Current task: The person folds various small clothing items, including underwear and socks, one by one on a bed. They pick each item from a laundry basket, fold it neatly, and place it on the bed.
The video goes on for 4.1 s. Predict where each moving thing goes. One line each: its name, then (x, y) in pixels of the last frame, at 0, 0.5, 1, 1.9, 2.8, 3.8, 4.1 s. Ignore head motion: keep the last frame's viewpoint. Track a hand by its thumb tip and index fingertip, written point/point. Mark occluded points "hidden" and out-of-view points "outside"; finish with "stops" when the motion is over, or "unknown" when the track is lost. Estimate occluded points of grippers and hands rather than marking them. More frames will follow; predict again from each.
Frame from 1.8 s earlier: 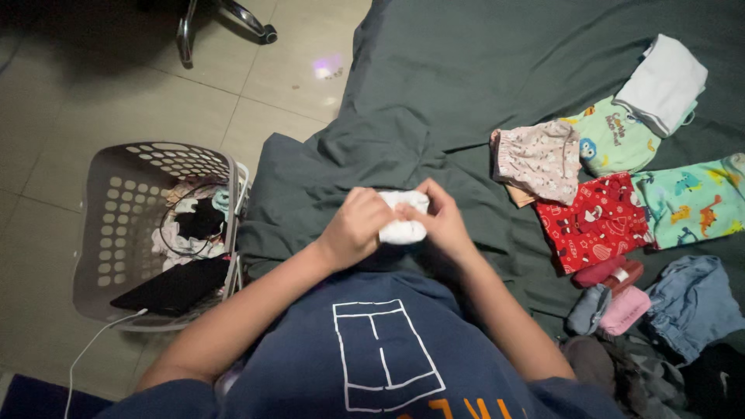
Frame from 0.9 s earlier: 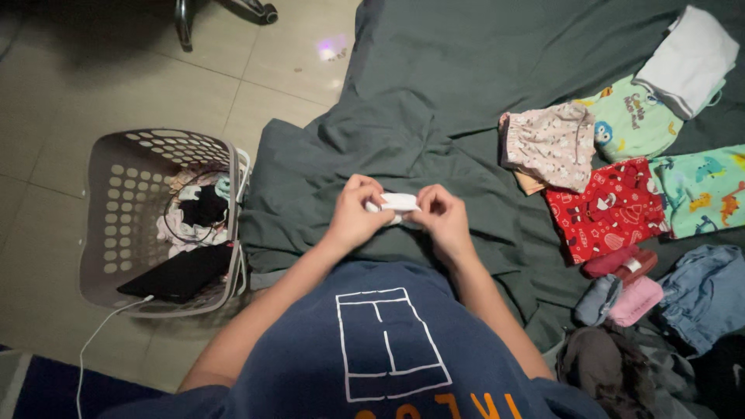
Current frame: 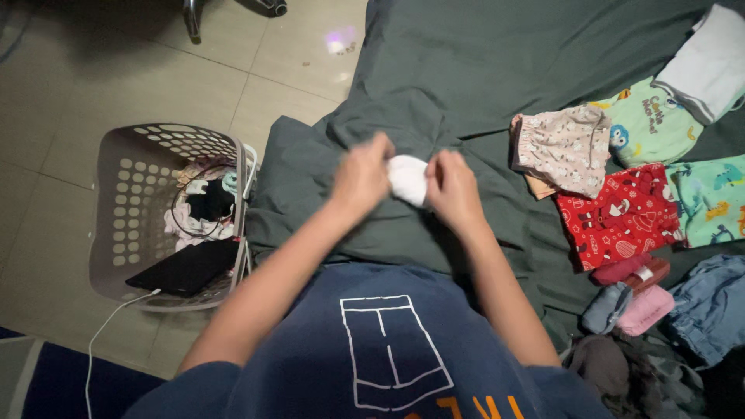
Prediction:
white underwear: (407, 180) (409, 189) (424, 172) (400, 184) (398, 176) (396, 211) (391, 206)
left hand: (383, 167)/(383, 157) (403, 190)/(404, 174) (410, 195)/(416, 171) (384, 177)/(392, 173) (373, 182)/(384, 173) (384, 207)/(385, 194) (376, 207)/(373, 199)
right hand: (427, 179)/(433, 167) (426, 186)/(423, 167) (425, 169)/(426, 157) (411, 179)/(412, 164) (411, 198)/(414, 183) (416, 199)/(413, 193) (416, 206)/(408, 192)

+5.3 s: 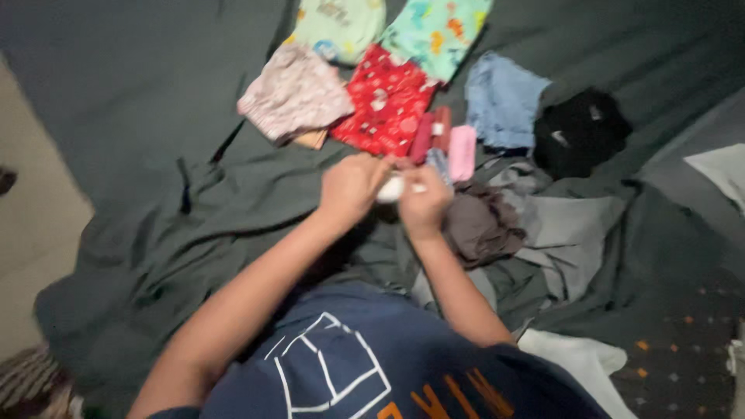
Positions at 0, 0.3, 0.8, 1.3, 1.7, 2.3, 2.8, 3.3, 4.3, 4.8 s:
white underwear: (392, 189) (466, 145) hidden hidden hidden hidden (446, 226) stops
mint green underwear: (48, 405) (48, 405) (48, 405) (138, 362) (109, 385) outside outside outside (142, 317) (111, 294)
left hand: (390, 170)/(382, 169) (350, 202)/(345, 185) (121, 403)/(121, 404) (179, 357)/(175, 362) (134, 375)/(137, 366) (58, 415)/(46, 410) (159, 402)/(155, 379) outside/(176, 387) (107, 409)/(106, 396) outside
right hand: (410, 170)/(414, 177) (430, 163)/(460, 139) (106, 375)/(90, 378) (113, 376)/(104, 369) (118, 386)/(82, 380) (157, 388)/(131, 404) (197, 409)/(193, 389) (186, 376)/(192, 358) (218, 140)/(182, 146) (219, 211)/(196, 218)

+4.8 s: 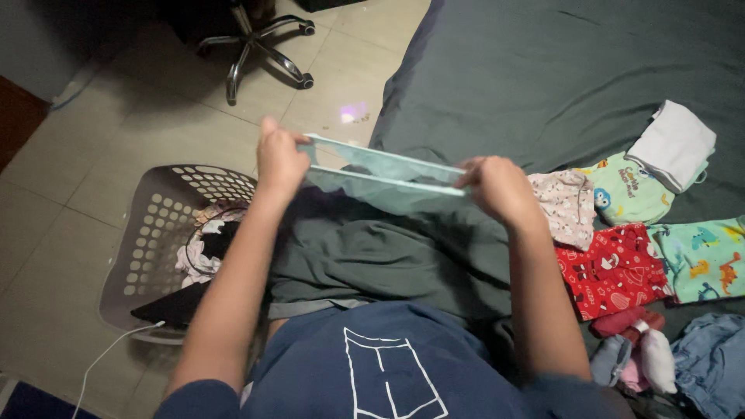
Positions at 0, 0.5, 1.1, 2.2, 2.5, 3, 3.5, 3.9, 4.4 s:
mint green underwear: (387, 183) (398, 178) (398, 197) (439, 89) (418, 135) (419, 123) (424, 124) (422, 120) (424, 118)
left hand: (298, 148)/(309, 135) (330, 205)/(317, 193) (323, 218)/(336, 202) (360, 110)/(375, 95) (356, 160)/(361, 154) (388, 150)/(395, 141) (391, 140)/(397, 134) (400, 148)/(405, 136) (408, 135)/(411, 131)
right hand: (472, 188)/(453, 181) (484, 215)/(486, 201) (488, 235)/(488, 229) (523, 139)/(528, 134) (466, 195)/(471, 191) (462, 169)/(461, 155) (452, 164)/(451, 149) (440, 159)/(444, 145) (446, 137)/(449, 130)

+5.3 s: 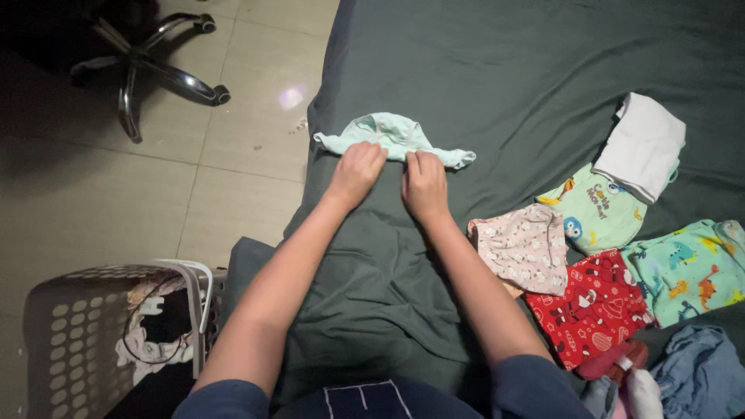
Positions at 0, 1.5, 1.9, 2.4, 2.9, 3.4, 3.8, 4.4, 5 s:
mint green underwear: (390, 137) outside outside outside (383, 400) (403, 414) (407, 389) (420, 384) (427, 396)
left hand: (381, 164)/(386, 149) outside/(372, 412) outside outside/(365, 390) (367, 381)/(362, 351) outside (402, 399)/(395, 371) (420, 398)/(409, 371) (422, 405)/(419, 390)
right hand: (407, 169)/(408, 152) outside outside outside outside (419, 376)/(416, 368) (431, 400)/(423, 389) (427, 386)/(436, 379) (438, 398)/(428, 381)

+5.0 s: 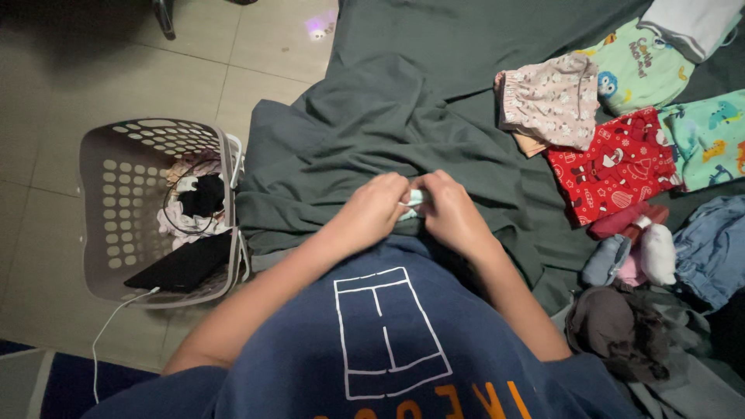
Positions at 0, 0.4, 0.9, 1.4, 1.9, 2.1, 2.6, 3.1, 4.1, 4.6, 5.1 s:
mint green underwear: (412, 203) (389, 179) (387, 171) (394, 162) (380, 210) (379, 202) (380, 190) (379, 172) (530, 168) (686, 236) hidden
left hand: (407, 209)/(405, 195) (372, 173)/(379, 164) (371, 159)/(370, 155) (384, 183)/(382, 160) (374, 219)/(364, 206) (365, 202)/(360, 193) (364, 218)/(364, 203) (359, 175)/(353, 169) (506, 182)/(525, 158) (489, 168)/(498, 158) (238, 235)/(239, 236)
right hand: (422, 207)/(414, 190) (402, 178)/(395, 158) (397, 176)/(392, 152) (409, 153)/(406, 147) (398, 234)/(388, 203) (399, 212)/(397, 193) (407, 191)/(406, 183) (405, 179)/(405, 177) (550, 186)/(555, 172) (606, 179)/(633, 167) (241, 189)/(242, 179)

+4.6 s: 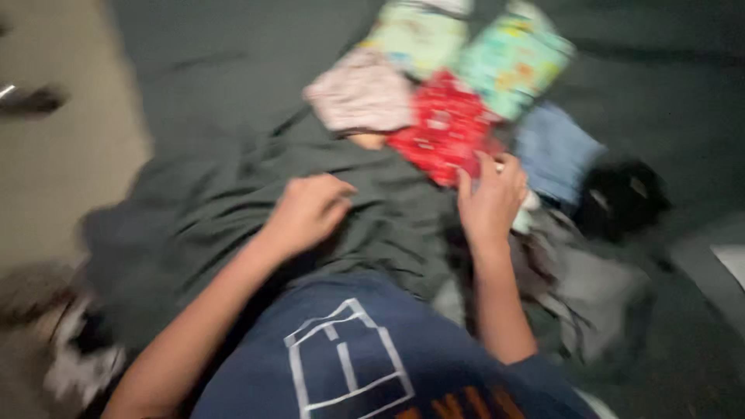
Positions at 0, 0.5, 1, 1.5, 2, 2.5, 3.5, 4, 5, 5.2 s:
mint green underwear: (525, 209) hidden hidden hidden hidden hidden hidden (475, 259) stops
black garment: hidden (155, 315) (161, 307) (155, 309) (77, 333) outside (127, 154) (232, 237) (212, 247) (210, 243)
lavender garment: hidden hidden (20, 313) (20, 313) (45, 301) (69, 305) stops
left hand: (347, 203)/(352, 191) (154, 335)/(156, 335) (177, 305)/(164, 313) (180, 326)/(173, 326) (78, 333)/(75, 327) outside outside/(30, 138) (165, 268)/(197, 256) (174, 299)/(206, 284) (134, 292)/(168, 275)
right hand: (459, 176)/(475, 160) (132, 290)/(132, 280) (171, 301)/(159, 290) (166, 295)/(150, 285) (119, 325)/(134, 307) (108, 321)/(118, 296) (208, 120)/(204, 124) (269, 194)/(293, 150) (209, 237)/(199, 202) (256, 237)/(233, 221)

